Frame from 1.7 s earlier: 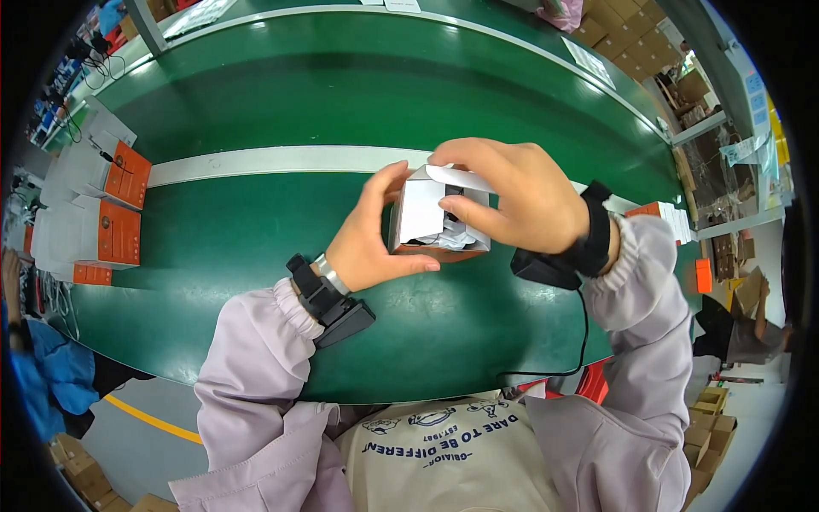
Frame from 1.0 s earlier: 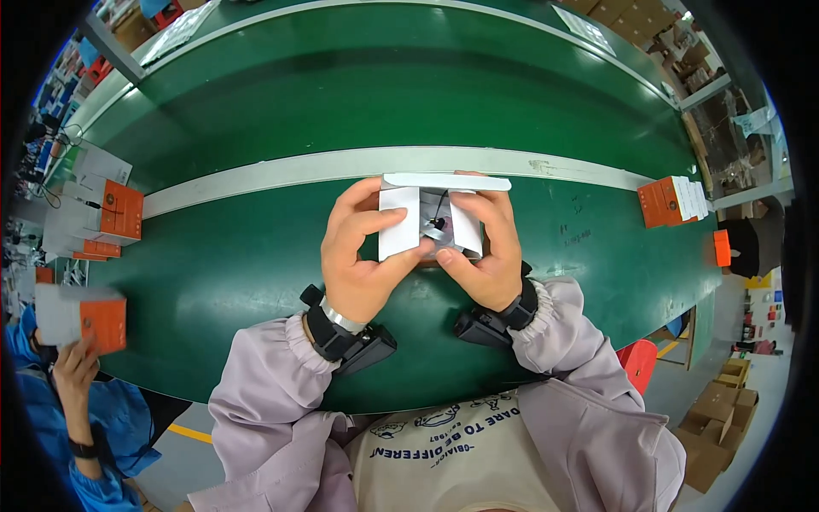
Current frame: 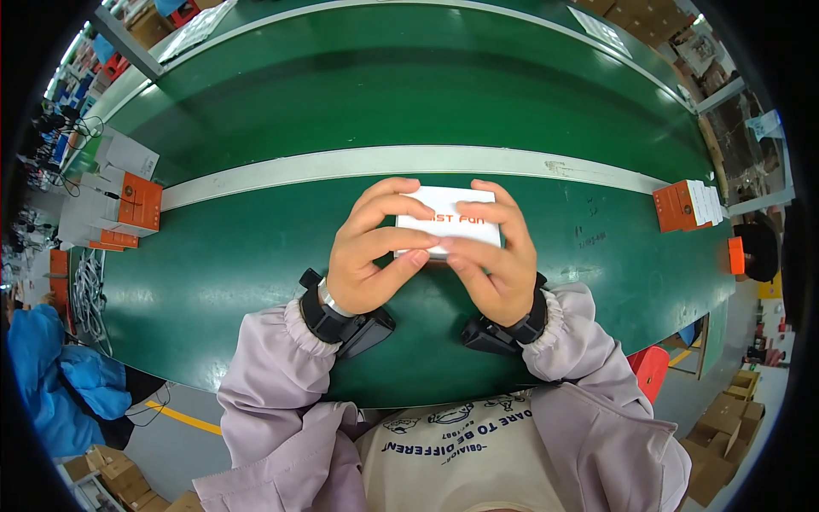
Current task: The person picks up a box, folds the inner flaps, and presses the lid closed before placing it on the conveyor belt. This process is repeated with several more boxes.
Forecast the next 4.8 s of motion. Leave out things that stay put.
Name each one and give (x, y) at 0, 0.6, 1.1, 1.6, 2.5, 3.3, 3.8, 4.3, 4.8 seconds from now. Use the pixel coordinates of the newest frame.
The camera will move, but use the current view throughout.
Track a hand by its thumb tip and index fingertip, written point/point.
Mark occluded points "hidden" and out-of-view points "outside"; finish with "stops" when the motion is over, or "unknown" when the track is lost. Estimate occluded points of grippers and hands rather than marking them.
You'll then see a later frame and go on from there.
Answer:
orange and white waist fan box: (447, 221) (447, 224) (623, 177) (636, 186) stops
orange and white waist fan box: (127, 157) (127, 157) (127, 157) (122, 155) (352, 189) (375, 199) (374, 204) (375, 205) (605, 172)
left hand: (420, 254)/(428, 238) (415, 258)/(420, 250) (237, 195)/(245, 187) (154, 164)/(137, 167) (412, 254)/(405, 246) (377, 237)/(345, 216) (371, 241)/(344, 209) (359, 240)/(365, 229) (300, 180)/(302, 166)
right hand: (449, 263)/(461, 228) (458, 271)/(457, 249) (629, 182)/(640, 171) (586, 187)/(601, 174) (387, 225)/(420, 164) (396, 238)/(407, 198) (399, 244)/(423, 197) (397, 250)/(393, 228) (602, 189)/(617, 181)

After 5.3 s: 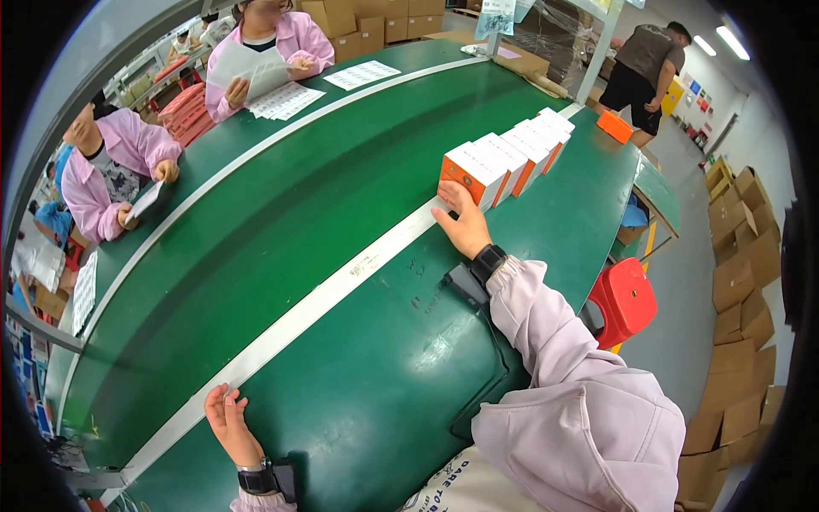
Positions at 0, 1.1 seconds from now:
orange and white waist fan box: (471, 178) (531, 152)
left hand: (226, 400)/(220, 388) (187, 410)/(186, 408)
right hand: (436, 211)/(445, 185) (502, 172)/(503, 172)

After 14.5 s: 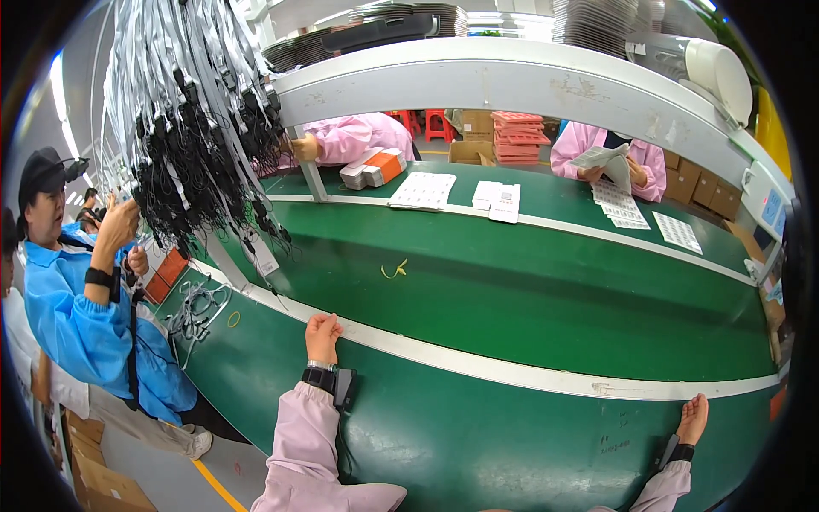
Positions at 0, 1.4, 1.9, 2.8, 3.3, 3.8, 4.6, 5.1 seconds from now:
orange and white waist fan box: (260, 253) (260, 253) (260, 253) (260, 253) (260, 253) (260, 253) (260, 253) (274, 263)
right hand: (704, 398)/(700, 394) (701, 391)/(699, 388) (700, 390)/(697, 388) (699, 391)/(696, 389) (698, 392)/(696, 390) (699, 393)/(695, 391) (704, 393)/(701, 393) (681, 398)/(679, 400)

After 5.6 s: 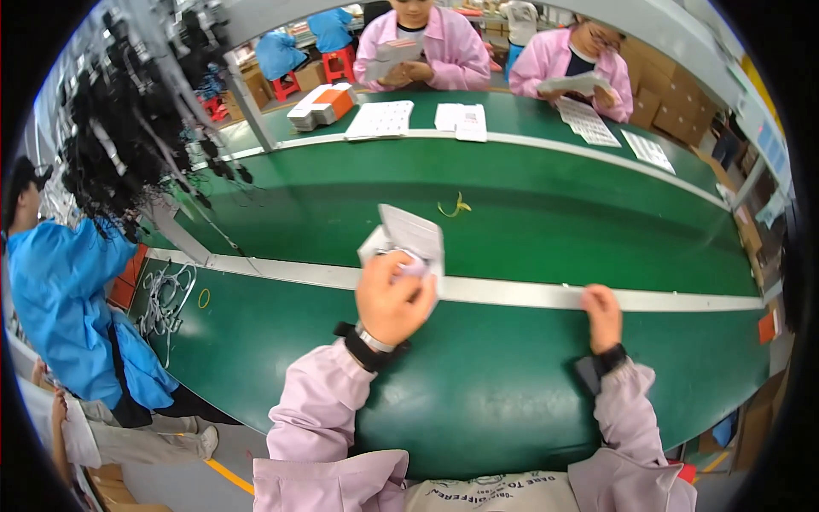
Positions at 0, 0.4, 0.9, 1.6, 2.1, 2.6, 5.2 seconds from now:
orange and white waist fan box: (403, 256) (498, 306) (528, 317) (533, 324) (528, 333) (650, 292) (699, 314)
left hand: (426, 283)/(417, 287) (470, 297)/(439, 249) (505, 349)/(508, 313) (518, 354)/(503, 311) (509, 348)/(513, 327) (359, 264)/(370, 257) (364, 259)/(373, 255)
right hand: (586, 299)/(586, 293) (522, 342)/(541, 293) (532, 346)/(552, 308) (536, 352)/(560, 314) (533, 365)/(538, 352) (655, 302)/(663, 293) (649, 304)/(648, 304)

